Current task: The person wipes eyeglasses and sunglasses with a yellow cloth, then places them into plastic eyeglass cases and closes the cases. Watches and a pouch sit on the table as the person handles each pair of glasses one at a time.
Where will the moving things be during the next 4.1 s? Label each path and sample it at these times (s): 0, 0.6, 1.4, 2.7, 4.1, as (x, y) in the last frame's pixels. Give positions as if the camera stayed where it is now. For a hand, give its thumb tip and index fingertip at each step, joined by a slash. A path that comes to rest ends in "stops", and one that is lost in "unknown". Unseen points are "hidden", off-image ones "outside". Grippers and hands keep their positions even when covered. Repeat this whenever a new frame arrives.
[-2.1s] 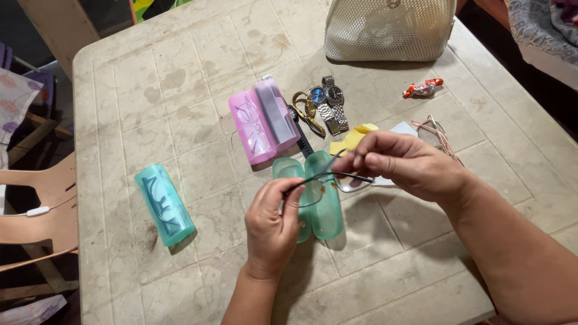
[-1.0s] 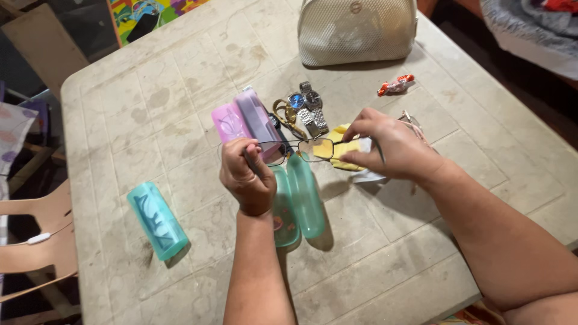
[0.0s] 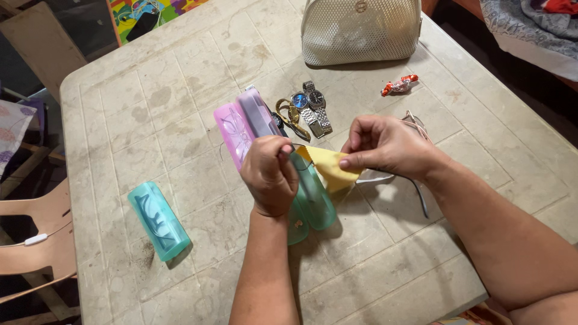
dark thin-framed eyeglasses: (312, 162) (321, 160) (319, 171) (323, 172) (352, 180)
yellow cleaning cloth: (334, 170) (341, 185) (333, 198) (336, 192) (349, 162)
translucent green eyeglass case with stickers: (305, 199) (308, 203) (303, 209) (303, 214) (277, 194)
left hand: (284, 141)/(285, 141) (297, 133)/(299, 135) (296, 133)/(295, 138) (302, 138)/(299, 143) (326, 142)/(326, 145)
right hand: (345, 162)/(352, 155) (336, 176)/(326, 160) (332, 199)/(313, 164) (331, 186)/(312, 155) (334, 163)/(339, 137)

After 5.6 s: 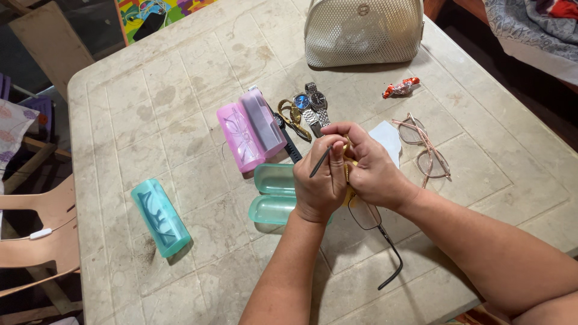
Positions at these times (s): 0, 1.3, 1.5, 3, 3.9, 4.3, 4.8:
dark thin-framed eyeglasses: (352, 191) (337, 174) (321, 168) (324, 163) (354, 187) stops
yellow cleaning cloth: (349, 169) (336, 158) (333, 171) (337, 182) hidden hidden hidden
left hand: (341, 142)/(342, 141) (314, 133)/(318, 129) (292, 130)/(297, 126) (289, 132)/(295, 127) (349, 144)/(349, 129) (341, 141)/(343, 129) (342, 140)/(343, 129)
right hand: (331, 157)/(324, 132) (339, 152)/(327, 114) (340, 152)/(320, 122) (341, 175)/(313, 150) (343, 169)/(324, 122) (338, 167)/(323, 119) (334, 159)/(323, 121)

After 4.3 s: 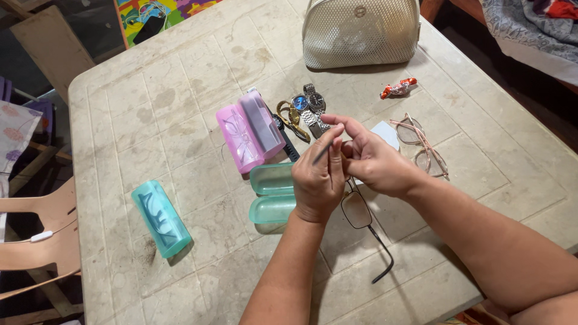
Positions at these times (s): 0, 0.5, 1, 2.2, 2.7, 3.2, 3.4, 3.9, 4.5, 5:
dark thin-framed eyeglasses: (350, 190) (353, 188) (353, 186) (323, 166) (326, 165) (332, 166) (331, 163) (345, 170) (358, 184) (356, 181)
yellow cleaning cloth: hidden hidden (347, 185) (338, 187) (342, 186) (344, 186) (342, 184) (338, 151) (343, 148) (348, 144)
left hand: (339, 141)/(341, 129) (340, 140)/(340, 129) (337, 141)/(338, 130) (299, 133)/(302, 123) (298, 134)/(302, 123) (306, 135)/(309, 125) (310, 137)/(313, 127) (312, 134)/(312, 123) (350, 143)/(350, 132) (341, 140)/(342, 128)
right hand: (336, 167)/(321, 120) (332, 159)/(321, 122) (331, 156)/(321, 124) (350, 190)/(318, 144) (354, 190)/(314, 139) (355, 193)/(312, 147) (352, 191)/(313, 142) (345, 133)/(324, 116) (339, 165)/(325, 121) (338, 155)/(328, 114)

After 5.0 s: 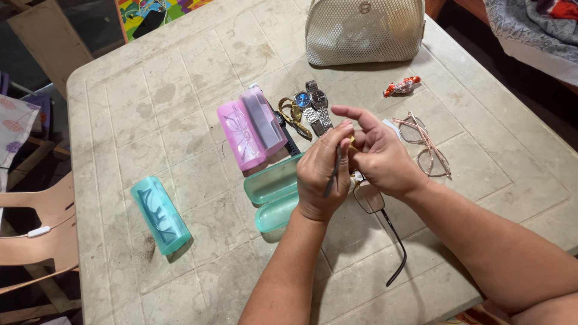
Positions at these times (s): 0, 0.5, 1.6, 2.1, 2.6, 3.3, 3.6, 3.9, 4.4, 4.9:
dark thin-framed eyeglasses: (360, 180) (344, 184) (270, 150) (255, 159) (260, 145) (293, 129) (316, 123) (322, 120) (326, 122) (334, 125)
yellow cleaning cloth: (352, 143) (346, 159) (368, 146) (372, 148) (376, 75) (313, 127) (332, 130) (333, 125) (335, 134) (341, 127)
left hand: (346, 138)/(347, 126) (335, 136)/(335, 123) (213, 135)/(217, 126) (204, 132)/(202, 121) (195, 118)/(199, 114) (254, 109)/(257, 104) (315, 120)/(310, 110) (315, 118)/(310, 110) (326, 122)/(320, 111) (337, 125)/(334, 115)
right hand: (342, 153)/(333, 111) (341, 169)/(328, 120) (374, 150)/(367, 132) (382, 164)/(363, 141) (422, 43)/(403, 52) (330, 119)/(339, 111) (339, 108)/(341, 102) (351, 99)/(347, 102) (344, 106)/(339, 106) (352, 105)/(352, 95)

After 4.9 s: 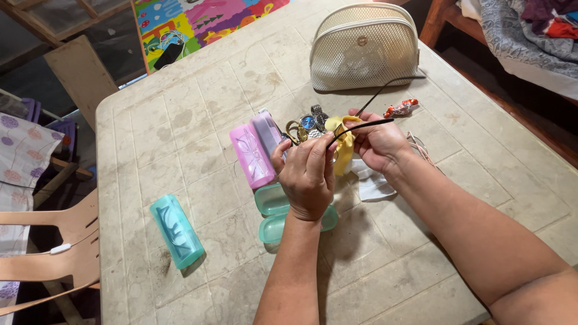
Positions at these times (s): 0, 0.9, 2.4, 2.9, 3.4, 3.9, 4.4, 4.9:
dark thin-framed eyeglasses: (334, 143) (328, 147) (316, 145) (334, 140) (289, 165) (323, 174) (345, 181) (344, 183)
yellow cleaning cloth: (342, 144) (337, 148) (323, 163) (345, 145) (317, 158) (315, 161) (338, 176) (336, 176)
translucent green eyeglass case with stickers: (296, 210) (296, 210) (290, 212) stops
left hand: (334, 143)/(331, 134) (323, 142)/(320, 134) (304, 136)/(298, 127) (330, 144)/(327, 131) (246, 135)/(248, 126) (298, 131)/(299, 119) (324, 135)/(325, 124) (319, 132)/(322, 124)
right hand: (352, 124)/(352, 114) (344, 123)/(345, 115) (329, 159)/(320, 151) (327, 141)/(327, 144) (331, 145)/(317, 135) (324, 155)/(312, 152) (325, 147)/(323, 131) (324, 148)/(320, 133)

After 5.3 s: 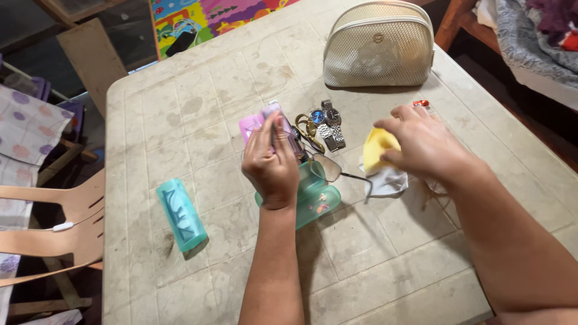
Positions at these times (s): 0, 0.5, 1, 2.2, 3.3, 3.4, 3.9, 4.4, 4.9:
dark thin-framed eyeglasses: (307, 158) (295, 142) (303, 148) (319, 172) (311, 175) (310, 174) (308, 173) (324, 128) (313, 167)
yellow cleaning cloth: (379, 149) (395, 142) stops
translucent green eyeglass case with stickers: (307, 195) (307, 195) (307, 195) (307, 195) (307, 195) (307, 195) (307, 195) (307, 195) (293, 198)
left hand: (277, 119)/(277, 113) (253, 151)/(249, 139) (267, 180)/(256, 170) (271, 195)/(283, 167) (283, 183)/(272, 173) (282, 182)/(272, 174) (276, 184)/(268, 174) (294, 231)/(262, 195) (293, 229)/(281, 209)
right hand: (380, 147)/(372, 118) (343, 146)/(339, 141) (349, 149)/(348, 141) (356, 143)/(357, 132) (343, 168)/(327, 162) (339, 171)/(326, 163) (336, 172)/(328, 167) (361, 135)/(355, 129) (339, 166)/(334, 159)

